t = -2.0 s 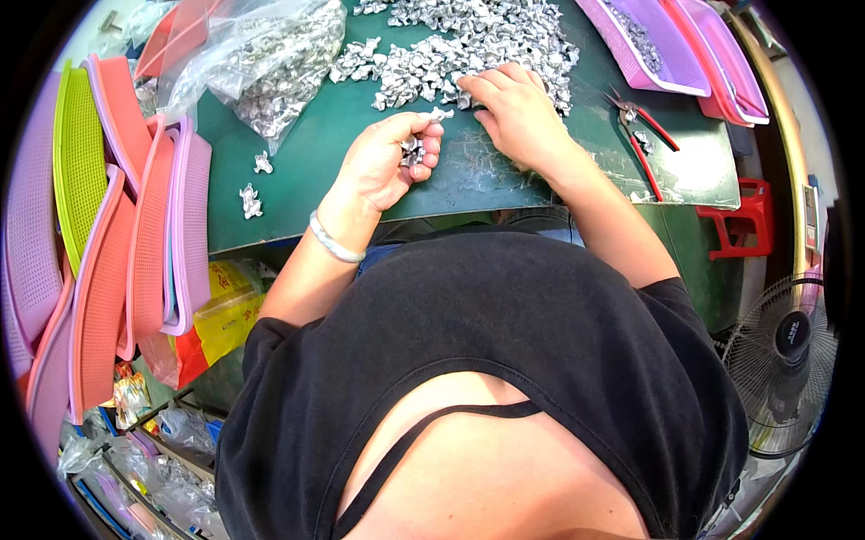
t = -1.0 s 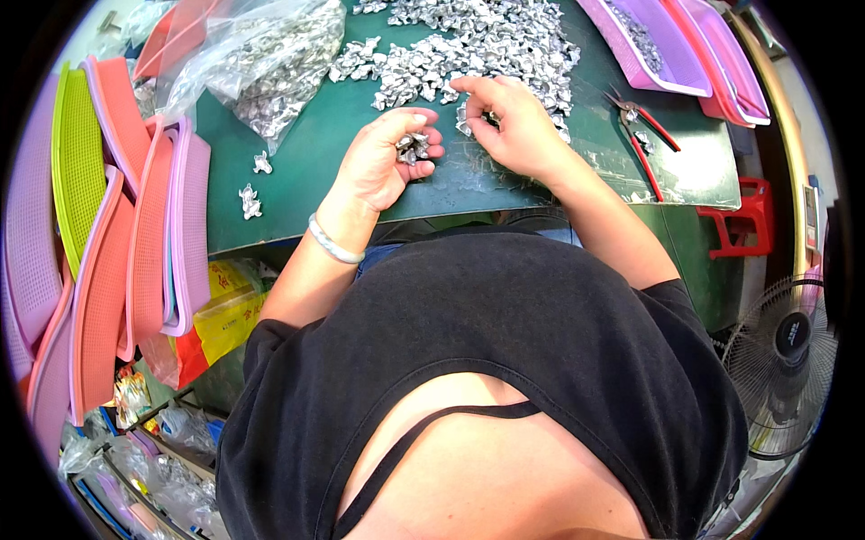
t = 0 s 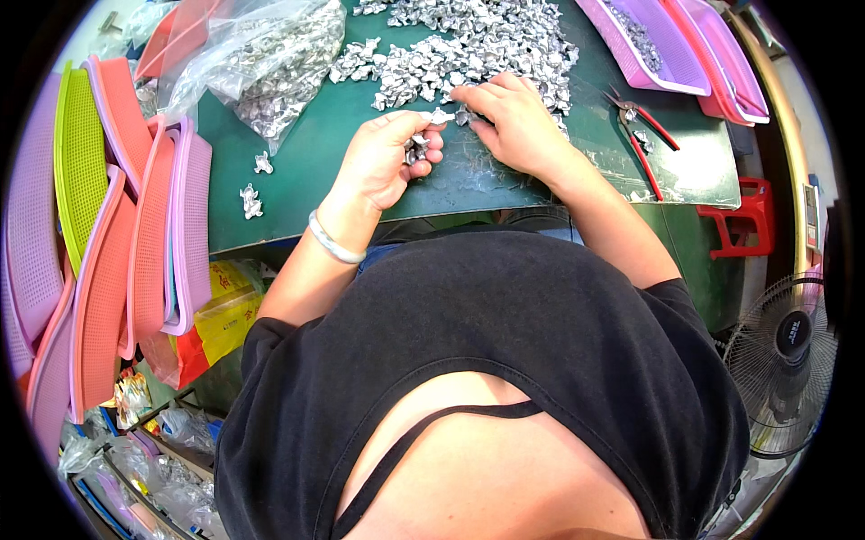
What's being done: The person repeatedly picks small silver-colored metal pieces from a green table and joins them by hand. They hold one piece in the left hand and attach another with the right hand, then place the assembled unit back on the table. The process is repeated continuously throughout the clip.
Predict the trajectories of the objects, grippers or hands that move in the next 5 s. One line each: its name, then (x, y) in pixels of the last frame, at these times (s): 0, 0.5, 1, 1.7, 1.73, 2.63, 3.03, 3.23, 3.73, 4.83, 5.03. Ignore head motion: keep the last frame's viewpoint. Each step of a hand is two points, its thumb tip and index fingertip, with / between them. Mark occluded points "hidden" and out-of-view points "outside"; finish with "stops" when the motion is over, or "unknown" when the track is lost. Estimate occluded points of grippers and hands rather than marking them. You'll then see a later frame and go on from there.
left hand: (426, 114)/(437, 127) (429, 112)/(437, 121) (434, 115)/(444, 120) (439, 116)/(445, 124) (440, 116)/(446, 125) (422, 126)/(447, 106) (413, 124)/(427, 124) (421, 126)/(431, 127) (453, 119)/(458, 110) (434, 110)/(435, 116) (437, 111)/(441, 117)
right hand: (481, 121)/(458, 94) (467, 124)/(451, 88) (466, 122)/(454, 83) (468, 123)/(454, 84) (469, 123)/(454, 84) (594, 63)/(598, 30) (476, 127)/(454, 94) (478, 131)/(453, 102) (481, 112)/(453, 83) (472, 123)/(456, 84) (472, 119)/(457, 84)

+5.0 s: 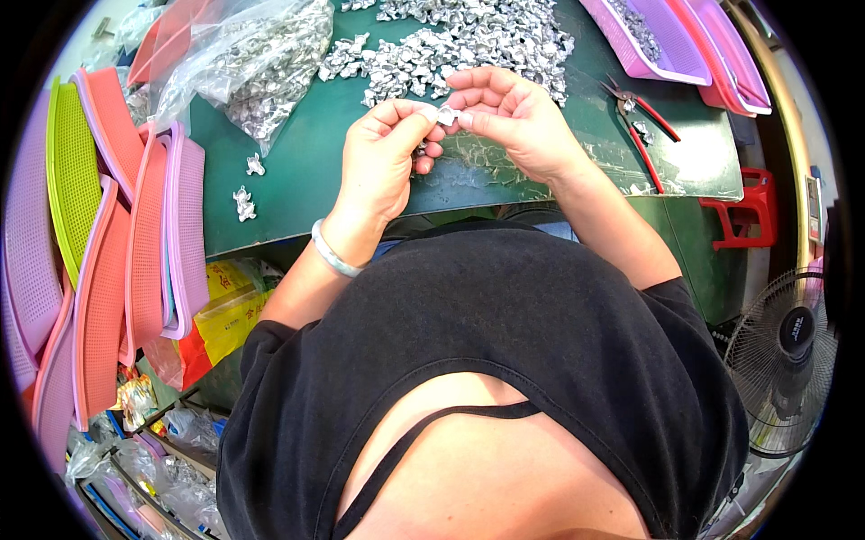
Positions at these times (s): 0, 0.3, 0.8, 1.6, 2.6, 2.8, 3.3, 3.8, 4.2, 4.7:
handful of silver metal pieces: (419, 150) (418, 149) (398, 146) (409, 163) (398, 149) stops
small silver metal piece: (446, 116) (446, 118) (410, 133) hidden hidden hidden hidden hidden hidden hidden
small silver metal piece: hidden hidden (452, 120) (441, 125) (410, 133) hidden hidden hidden hidden hidden
small silver metal piece: hidden hidden hidden hidden (455, 111) (453, 115) (426, 116) (428, 116) (417, 122) hidden
left hand: (428, 109)/(432, 115) (425, 110)/(435, 117) (398, 113)/(406, 112) (422, 124)/(428, 130) (394, 115)/(401, 119) (396, 114)/(407, 116) (411, 114)/(425, 124) (409, 111)/(424, 120) (400, 115)/(409, 114) (400, 117)/(413, 112)
right hand: (464, 116)/(448, 81) (464, 114)/(451, 86) (467, 118)/(442, 91) (459, 131)/(427, 81) (468, 120)/(444, 86) (463, 123)/(437, 79) (469, 125)/(447, 88) (473, 126)/(448, 90) (471, 122)/(448, 83) (464, 123)/(443, 77)

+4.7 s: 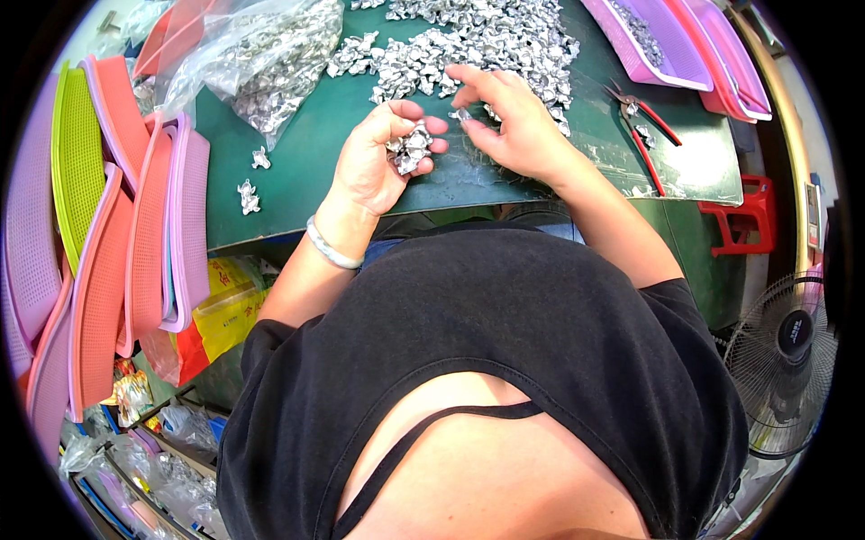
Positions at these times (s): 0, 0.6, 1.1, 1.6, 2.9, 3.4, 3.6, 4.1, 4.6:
handful of silver metal pieces: (408, 148) (416, 155) (415, 154) (413, 149) (423, 151) (419, 155) (420, 154) (431, 144) (432, 143)
small silver metal piece: (461, 116) (443, 112) (440, 113) (427, 135) hidden hidden hidden hidden hidden
small silver metal piece: hidden hidden hidden (472, 124) (447, 112) (444, 112) (444, 114) stops
left hand: (409, 114)/(421, 110) (425, 111)/(437, 123) (425, 114)/(434, 121) (407, 115)/(423, 112) (434, 116)/(440, 117) stops
right hand: (471, 121)/(452, 75) (490, 115)/(469, 78) (484, 122)/(457, 96) (481, 128)/(453, 89) (510, 123)/(481, 97) (491, 124)/(470, 84) (487, 124)/(466, 83) (479, 128)/(455, 104) (468, 125)/(453, 106)

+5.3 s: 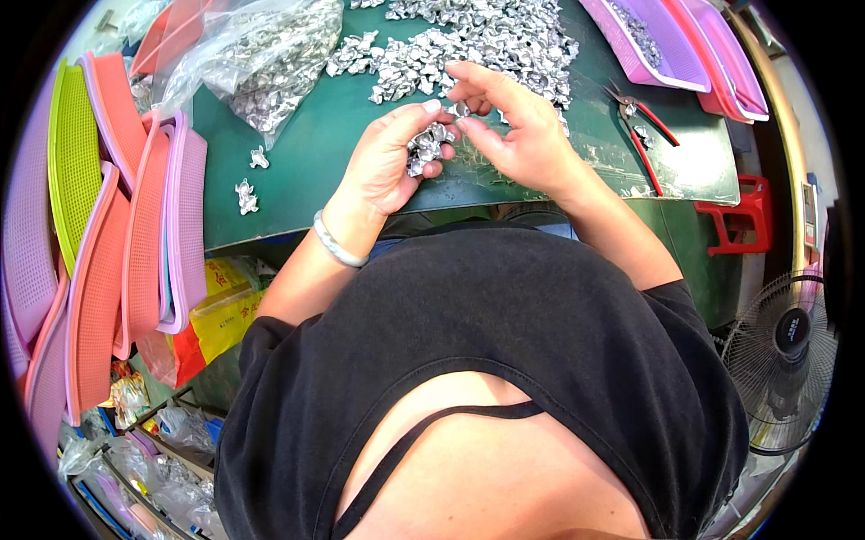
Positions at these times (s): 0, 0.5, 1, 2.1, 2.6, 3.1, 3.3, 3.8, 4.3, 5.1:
handful of silver metal pieces: (427, 147) (423, 148) (420, 147) (410, 143) (427, 156) (422, 150) (424, 152) (433, 155) (421, 154) (440, 156)
small silver metal piece: hidden hidden hidden (487, 120) (474, 127) (473, 124) (464, 119) (458, 116) (443, 110) hidden
small silver metal piece: hidden hidden hidden hidden hidden hidden hidden hidden (500, 132) (467, 118)
left hand: (427, 105)/(444, 116) (431, 108)/(442, 120) (426, 107)/(437, 120) (413, 112)/(426, 108) (443, 124)/(445, 119) (432, 112)/(434, 119) (433, 113)/(439, 124) (443, 114)/(448, 130) (428, 114)/(439, 123) (452, 118)/(460, 124)
right hand: (468, 120)/(454, 65) (498, 120)/(483, 76) (507, 121)/(486, 97) (493, 129)/(479, 84) (492, 117)/(473, 78) (475, 130)/(463, 82) (475, 130)/(460, 70) (488, 127)/(471, 73) (511, 136)/(487, 94) (490, 124)/(473, 71)

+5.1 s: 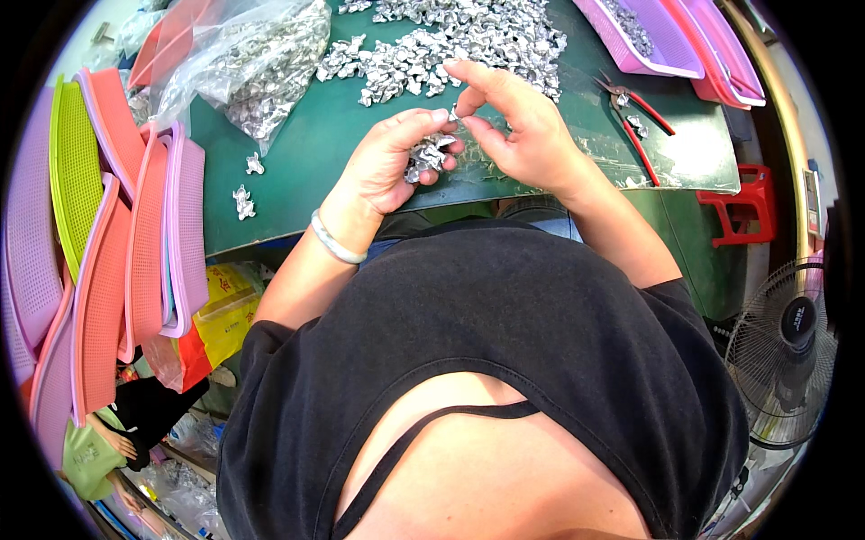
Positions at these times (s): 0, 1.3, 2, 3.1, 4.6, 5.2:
handful of silver metal pieces: (428, 155) (417, 151) (377, 124) hidden hidden hidden
small silver metal piece: (453, 116) (441, 102) (400, 74) hidden hidden hidden
left hand: (438, 117)/(448, 122) (423, 111)/(438, 122) (385, 84)/(388, 89) outside/(229, 0) (433, 107)/(443, 121) (423, 111)/(433, 119)
right hand: (476, 121)/(453, 68) (506, 123)/(480, 97) (505, 136)/(485, 107) (507, 100)/(502, 52) (478, 112)/(462, 76) (475, 118)/(454, 87)

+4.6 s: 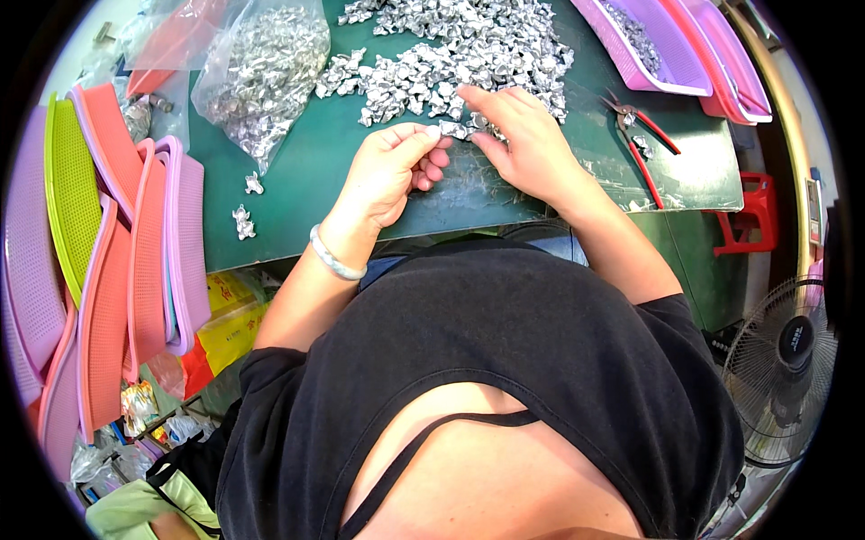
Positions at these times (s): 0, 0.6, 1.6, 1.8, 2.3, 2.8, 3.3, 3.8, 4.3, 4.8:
small silver metal piece: (450, 130) (439, 131) hidden hidden hidden hidden (413, 166) (407, 162) (428, 171) (420, 169)
small silver metal piece: hidden (462, 136) (452, 133) (440, 130) (446, 136) (446, 135) (444, 130) (430, 143) hidden hidden
small silver metal piece: hidden hidden hidden hidden hidden hidden hidden (480, 140) (458, 142) (448, 135)
left hand: (434, 129)/(445, 144) (425, 134)/(435, 142) (426, 144)/(434, 147) (428, 136)/(437, 144) (427, 129)/(436, 145) (428, 134)/(444, 144) (425, 129)/(435, 144) (417, 134)/(422, 140) (439, 138)/(448, 149) (432, 135)/(442, 146)
right hand: (481, 134)/(465, 98) (478, 140)/(457, 108) (460, 139)/(438, 96) (454, 137)/(437, 93) (458, 137)/(437, 88) (459, 140)/(444, 88) (458, 144)/(448, 90) (488, 135)/(465, 104) (473, 131)/(450, 88) (471, 136)/(452, 88)

